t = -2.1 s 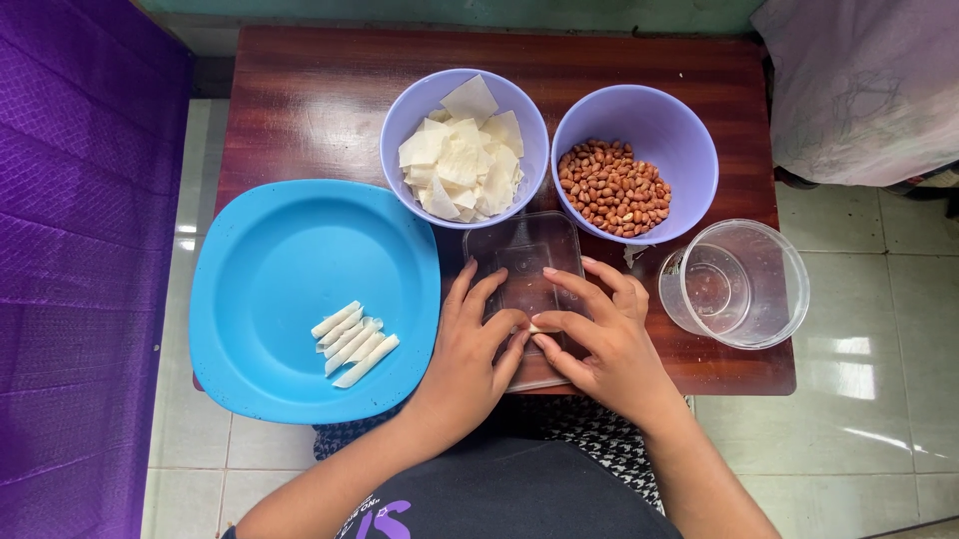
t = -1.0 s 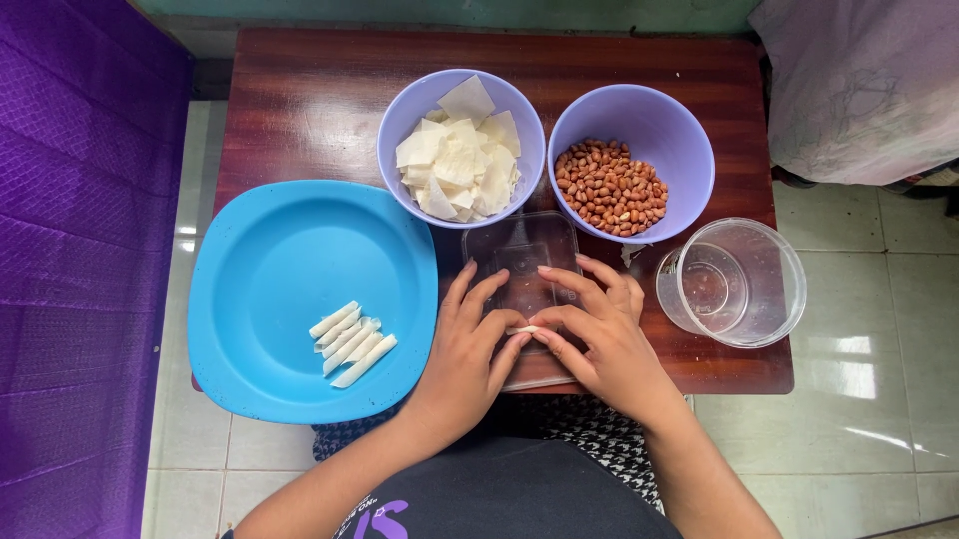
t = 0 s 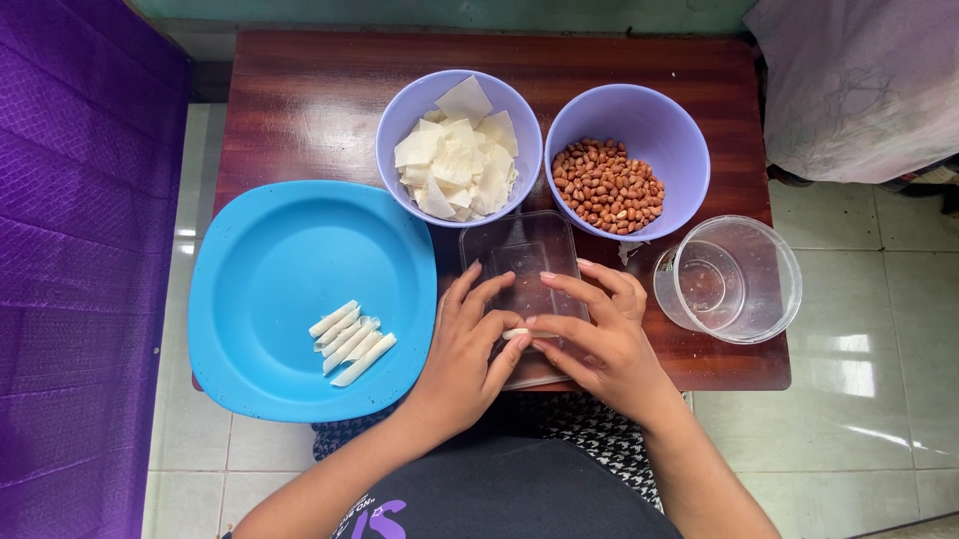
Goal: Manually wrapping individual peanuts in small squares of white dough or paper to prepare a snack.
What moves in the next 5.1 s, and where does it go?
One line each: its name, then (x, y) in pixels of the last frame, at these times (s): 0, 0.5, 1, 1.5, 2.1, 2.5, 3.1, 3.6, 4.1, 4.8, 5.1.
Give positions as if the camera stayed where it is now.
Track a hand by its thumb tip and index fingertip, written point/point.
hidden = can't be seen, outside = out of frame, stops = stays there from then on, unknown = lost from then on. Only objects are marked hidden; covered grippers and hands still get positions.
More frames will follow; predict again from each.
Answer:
white rolled wrapper stick: (520, 332) (520, 335) (538, 348) (408, 367) (306, 317) (314, 318) (326, 313) stops
white square dough wrapper: (463, 100) (463, 100) (463, 100) (463, 100) (463, 100) (463, 100) (463, 100) (463, 100) (463, 100) (481, 121) (492, 111)
left hand: (526, 339)/(520, 331) (526, 341)/(521, 329) (532, 366)/(533, 346) (399, 379)/(402, 365) (290, 328)/(290, 319) (293, 326)/(295, 320) (295, 330)/(284, 306) (348, 267)/(342, 241) (476, 159)/(465, 147) (458, 149)/(468, 157) (479, 145)/(471, 113)
right hand: (535, 341)/(532, 328) (534, 341)/(532, 334) (547, 350)/(539, 335) (410, 381)/(401, 363) (309, 315)/(301, 313) (312, 315)/(313, 311) (322, 318)/(314, 308) (487, 216)/(476, 194) (531, 158)/(527, 140) (526, 131)/(519, 147) (513, 101)/(521, 117)

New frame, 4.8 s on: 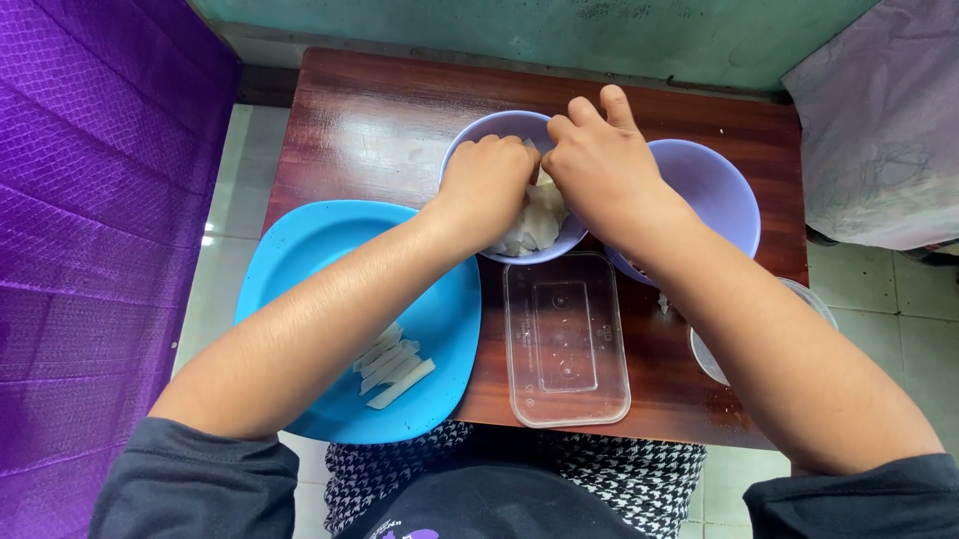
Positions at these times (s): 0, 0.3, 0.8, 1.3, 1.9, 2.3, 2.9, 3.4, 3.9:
white square dough wrapper: (536, 156) (561, 153) (569, 205) (573, 373) (570, 357) stops
left hand: (510, 180)/(519, 188) (542, 183)/(540, 153) (560, 220)/(578, 185) (561, 388)/(588, 332) (556, 406)/(558, 328) (568, 410)/(583, 355) (631, 231)/(633, 258) (644, 227)/(644, 243) (644, 233)/(645, 240)
right hand: (580, 170)/(571, 184) (585, 147)/(591, 162) (581, 224)/(585, 201) (589, 380)/(580, 354) (574, 385)/(575, 356) (594, 394)/(591, 363) (710, 271)/(695, 258) (688, 268)/(675, 260) (682, 270)/(677, 259)

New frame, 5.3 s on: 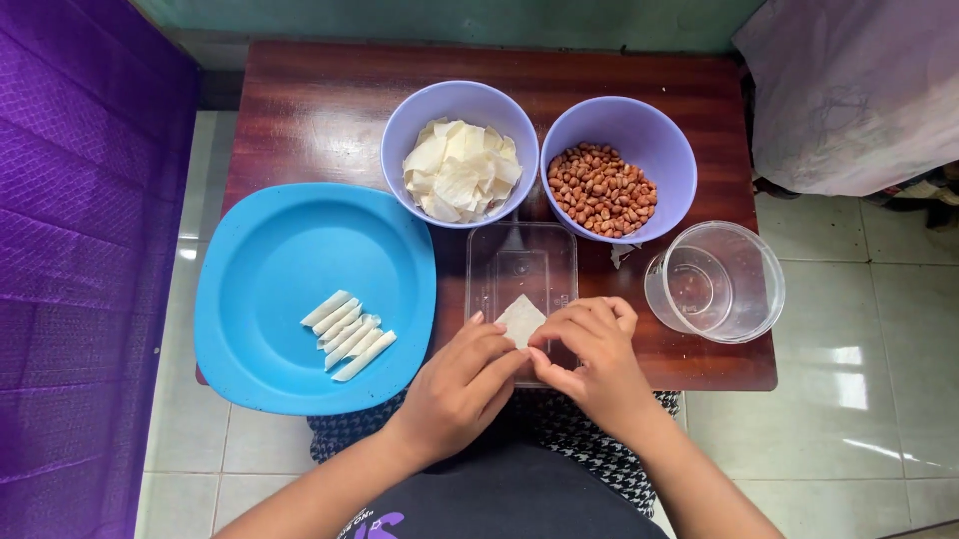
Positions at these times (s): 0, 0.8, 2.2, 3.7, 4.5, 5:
left hand: (511, 365)/(524, 355) (515, 344)/(516, 331) stops
right hand: (527, 352)/(535, 348) (524, 341)/(521, 333) (526, 341)/(521, 334) (528, 336)/(526, 321) (523, 340)/(522, 336) (525, 339)/(519, 335)

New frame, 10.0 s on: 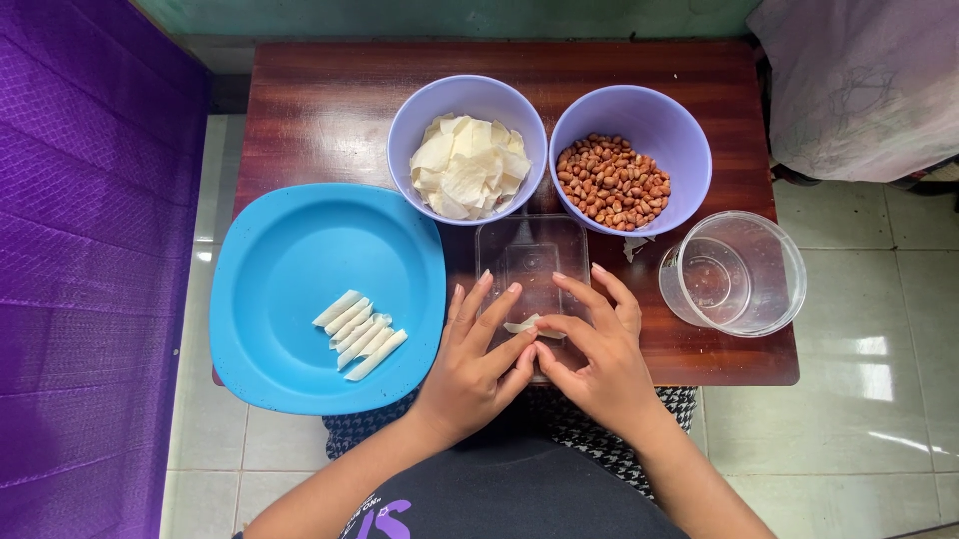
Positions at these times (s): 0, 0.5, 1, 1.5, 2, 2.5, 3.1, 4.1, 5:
right hand: (538, 343)/(538, 327) (673, 315)/(703, 312) (680, 309)/(695, 289) (550, 350)/(539, 323) (544, 353)/(532, 324) (547, 350)/(538, 319) (733, 299)/(694, 304) (557, 356)/(543, 320) (539, 341)/(539, 325)

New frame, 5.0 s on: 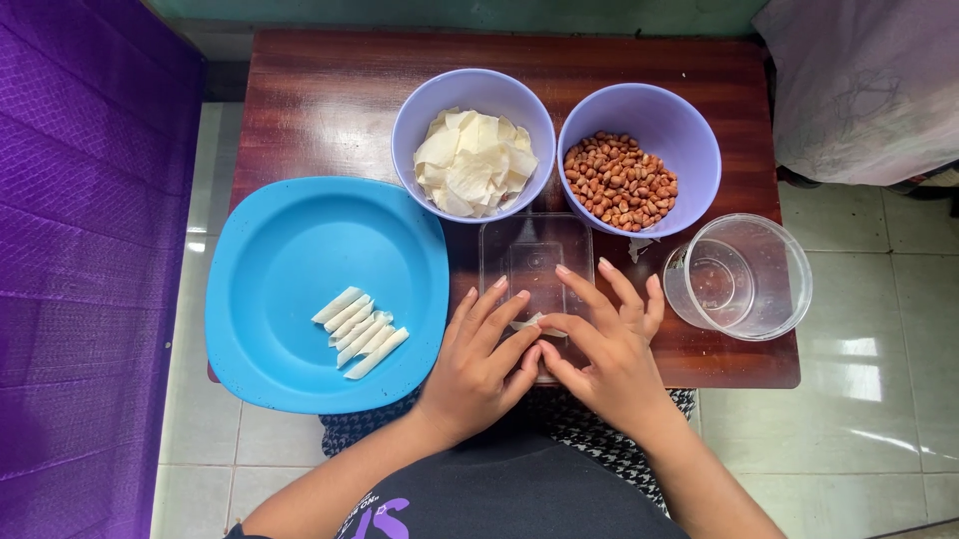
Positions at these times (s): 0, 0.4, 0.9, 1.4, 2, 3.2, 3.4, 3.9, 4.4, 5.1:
white square dough wrapper: (536, 325) (536, 320) (537, 329) (535, 324) (535, 323) (538, 325) (538, 327) (521, 336) (526, 334) (488, 361)
left hand: (536, 349)/(539, 330) (528, 346)/(534, 326) (529, 340)/(526, 330) (525, 331)/(528, 321) (526, 330)/(525, 320) (533, 334)/(534, 318) (534, 334)/(532, 322) (530, 342)/(527, 334) (534, 338)/(530, 332) (484, 373)/(489, 338)
right hand: (544, 342)/(544, 326) (543, 335)/(547, 327) (540, 343)/(547, 333) (539, 331)/(540, 323) (539, 330)/(541, 320) (547, 332)/(549, 326) (548, 334)/(548, 324) (537, 342)/(535, 334) (543, 340)/(540, 333) (499, 361)/(492, 349)

